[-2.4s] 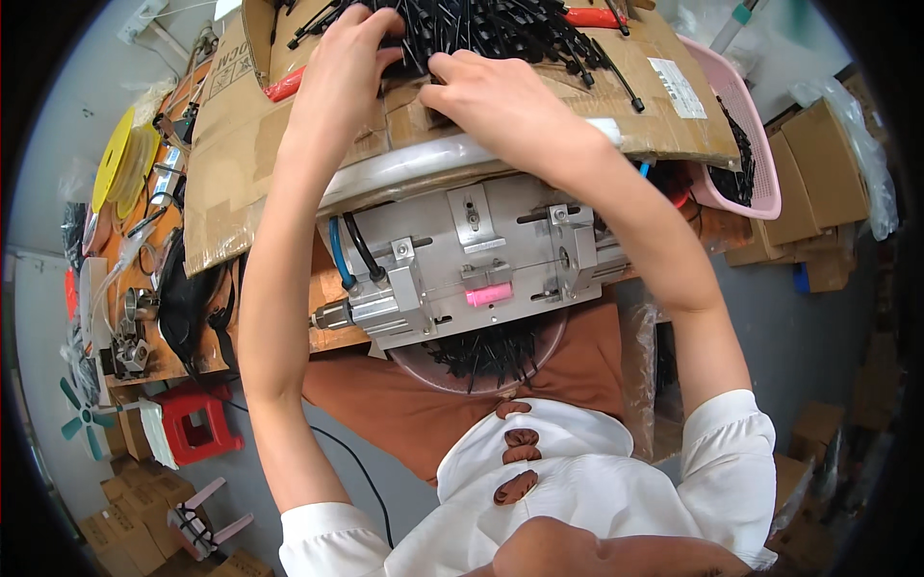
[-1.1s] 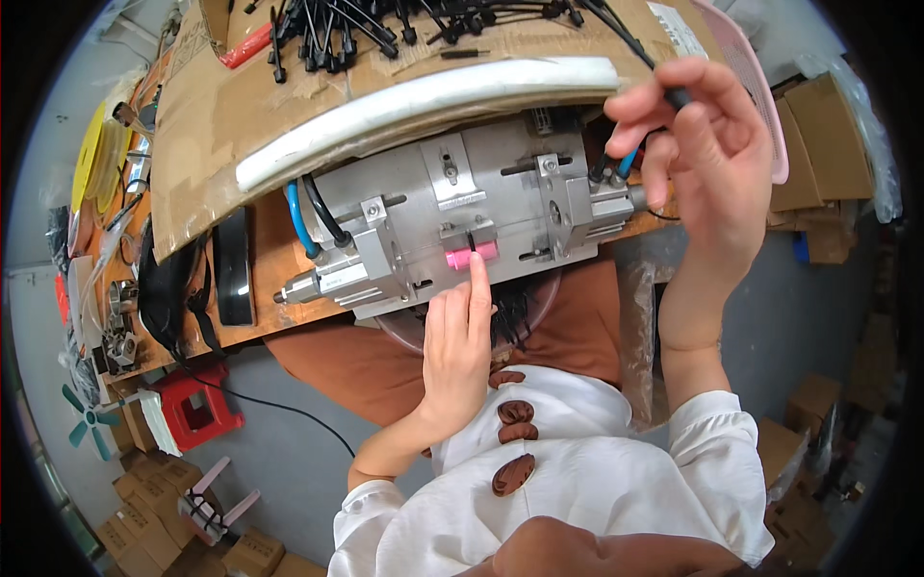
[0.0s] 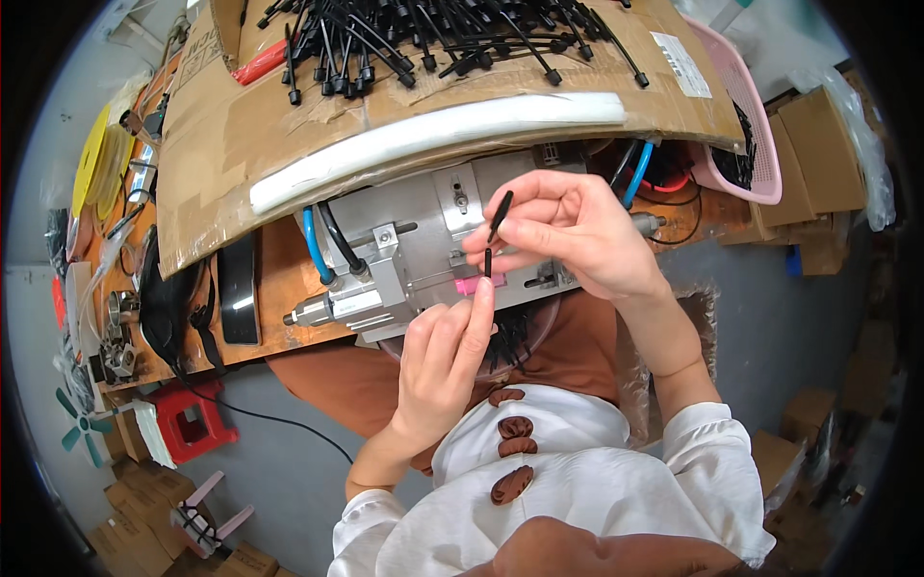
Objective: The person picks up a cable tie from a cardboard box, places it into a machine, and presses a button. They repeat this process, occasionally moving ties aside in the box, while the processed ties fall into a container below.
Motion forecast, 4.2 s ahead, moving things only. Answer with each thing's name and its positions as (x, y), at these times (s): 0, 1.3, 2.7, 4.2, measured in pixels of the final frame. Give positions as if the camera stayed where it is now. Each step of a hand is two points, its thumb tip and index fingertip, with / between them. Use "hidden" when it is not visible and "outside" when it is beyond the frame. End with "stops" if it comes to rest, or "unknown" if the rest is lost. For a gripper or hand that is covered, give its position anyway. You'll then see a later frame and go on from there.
black cable tie: hidden hidden (628, 30) (477, 261)
left hand: (479, 329)/(489, 283) (477, 335)/(481, 274) (397, 280)/(404, 222) (381, 130)/(373, 111)
right hand: (506, 221)/(485, 208) (614, 269)/(593, 246) (633, 47)/(622, 19) (506, 319)/(488, 267)

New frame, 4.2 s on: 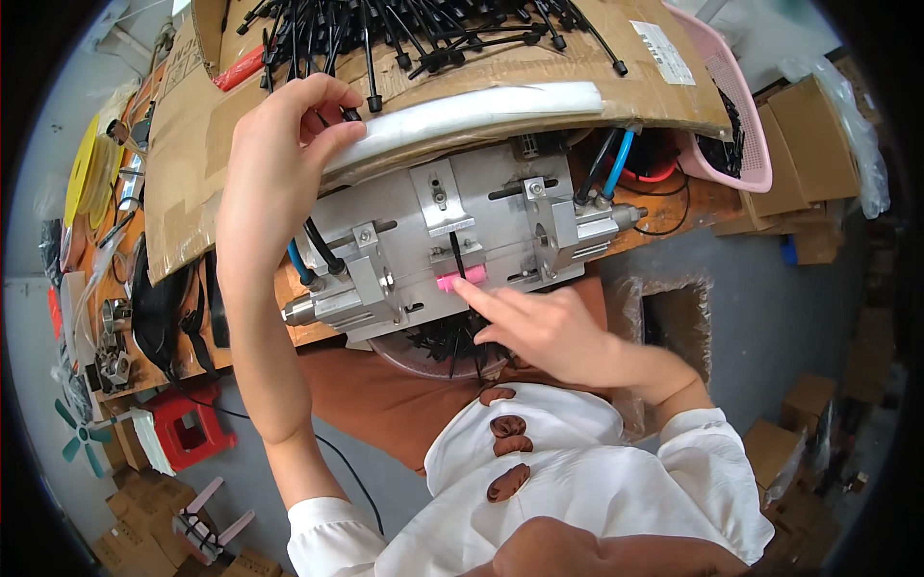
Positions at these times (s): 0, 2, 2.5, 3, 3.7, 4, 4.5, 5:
black cable tie: hidden (358, 104) (458, 254) hidden hidden hidden hidden hidden
black cable tie: hidden (496, 63) (634, 63) (466, 269) hidden hidden hidden hidden
black cable tie: hidden hidden hidden (316, 110) (459, 257) (459, 251) hidden hidden
black cable tie: hidden hidden hidden hidden hidden (622, 60) (465, 274) (461, 264)
left hand: (356, 128)/(348, 109) (365, 163)/(373, 135) (470, 333)/(469, 273) (328, 126)/(322, 98) (473, 336)/(471, 278) (472, 323)/(470, 263) (331, 95)/(341, 74) (338, 152)/(345, 120)
right hand: (490, 315)/(468, 263) (556, 34)/(539, 15) (616, 156)/(626, 100) (477, 337)/(473, 288) outside (624, 61)/(609, 31) (493, 337)/(488, 295) (481, 327)/(468, 286)

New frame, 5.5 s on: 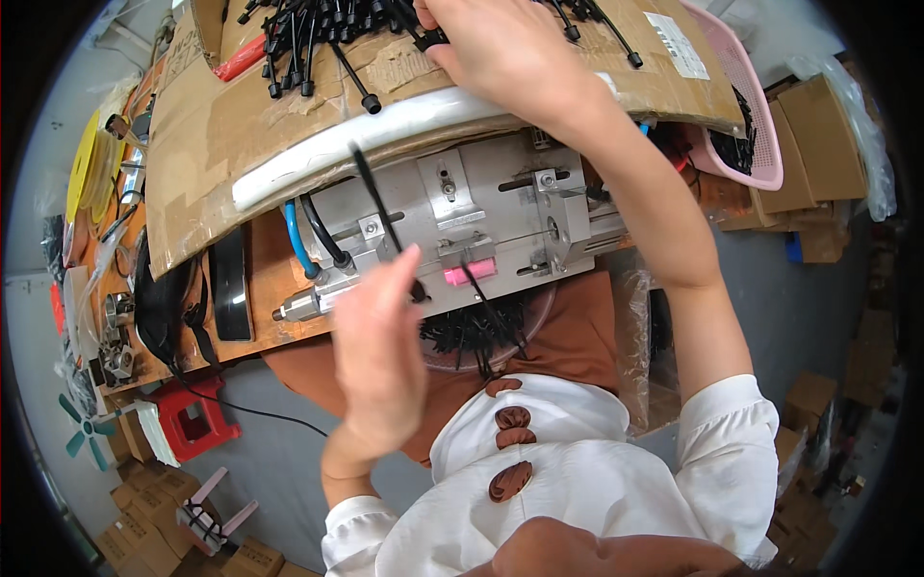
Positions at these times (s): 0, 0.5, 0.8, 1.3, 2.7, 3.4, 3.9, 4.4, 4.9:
black cable tie: (383, 216) (462, 249) (474, 267) hidden hidden hidden hidden hidden hidden
black cable tie: (430, 39) (663, 85) (512, 262) (473, 243) hidden hidden hidden hidden hidden
black cable tie: (354, 76) (354, 76) (354, 76) (372, 96) hidden hidden hidden hidden hidden
black cable tie: hidden hidden hidden hidden (333, 90) (462, 245) hidden hidden hidden
black cable tie: hidden hidden hidden hidden hidden (593, 41) (472, 266) (475, 283) hidden
black cable tie: hidden hidden hidden hidden hidden hidden (300, 63) (353, 147) (468, 244)
left hand: (412, 307)/(411, 252) (465, 337)/(472, 268) (428, 216)/(419, 140) (365, 129)/(361, 100) (337, 153)/(337, 130) (470, 325)/(471, 268) (298, 99)/(302, 67) (364, 252)/(366, 201) (470, 328)/(473, 265)
right hand: (454, 35)/(447, 2) (607, 178)/(622, 136) (510, 326)/(506, 272) (493, 306)/(472, 251) (495, 308)/(469, 256) (590, 105)/(578, 60) (495, 330)/(481, 286) (490, 167)/(481, 115) (567, 67)/(562, 53)

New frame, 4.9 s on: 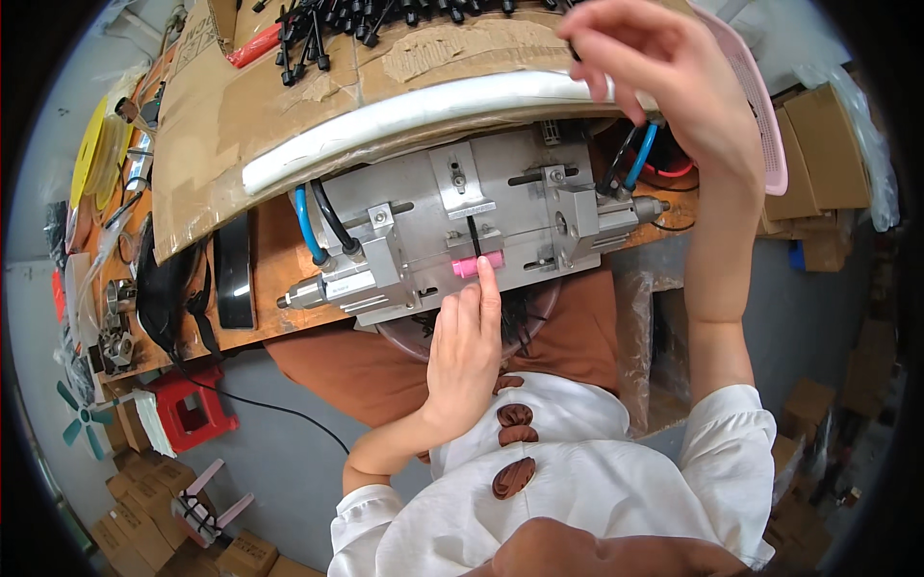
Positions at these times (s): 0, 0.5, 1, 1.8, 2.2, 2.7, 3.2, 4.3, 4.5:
black cable tie: (573, 43) (488, 258) (477, 261) hidden hidden hidden hidden hidden hidden
black cable tie: hidden hidden hidden hidden hidden (341, 44) (356, 80) (480, 280) hidden
black cable tie: hidden hidden hidden hidden hidden hidden outside (489, 261) (468, 243)
left hand: (474, 323)/(478, 259) (490, 381)/(487, 324) (477, 378)/(492, 322) outside outside (357, 51)/(355, 28) (342, 158)/(349, 116) (478, 101)/(479, 48) (476, 65)/(474, 29)
right hand: (575, 64)/(570, 51) (503, 327)/(492, 276) (512, 326)/(492, 281) outside/(695, 549) (668, 306)/(670, 306) (529, 3)/outside outside (500, 331)/(495, 277) (481, 322)/(472, 269)

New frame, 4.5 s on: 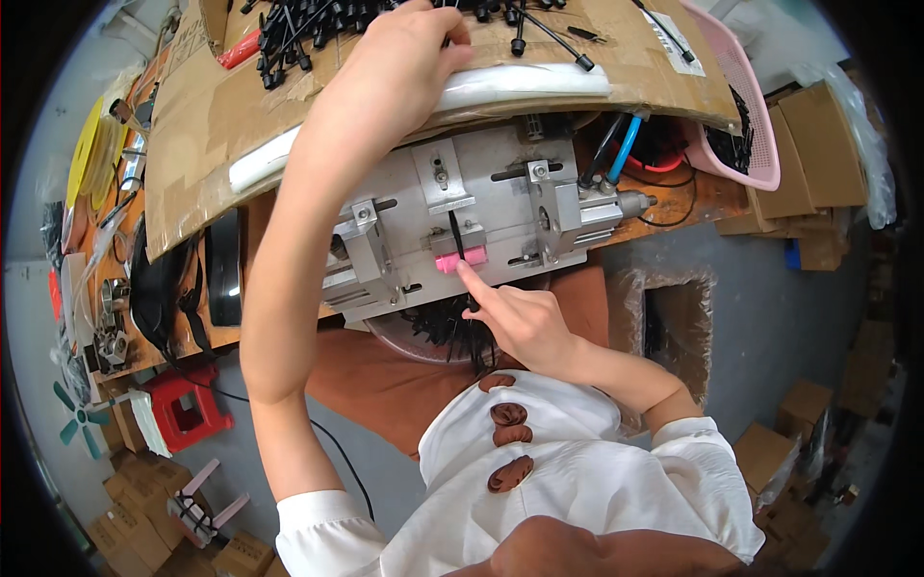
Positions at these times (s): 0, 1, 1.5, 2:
black cable tie: hidden (572, 64) (460, 243) (460, 258)
black cable tie: hidden (363, 55) (357, 69) (359, 145)
left hand: (466, 60)/(465, 25) (372, 112)/(377, 86) (360, 130)/(363, 102) (372, 212)/(376, 185)
right hand: (470, 318)/(460, 263) (582, 169)/(571, 134) (475, 317)/(461, 264) (574, 184)/(574, 157)

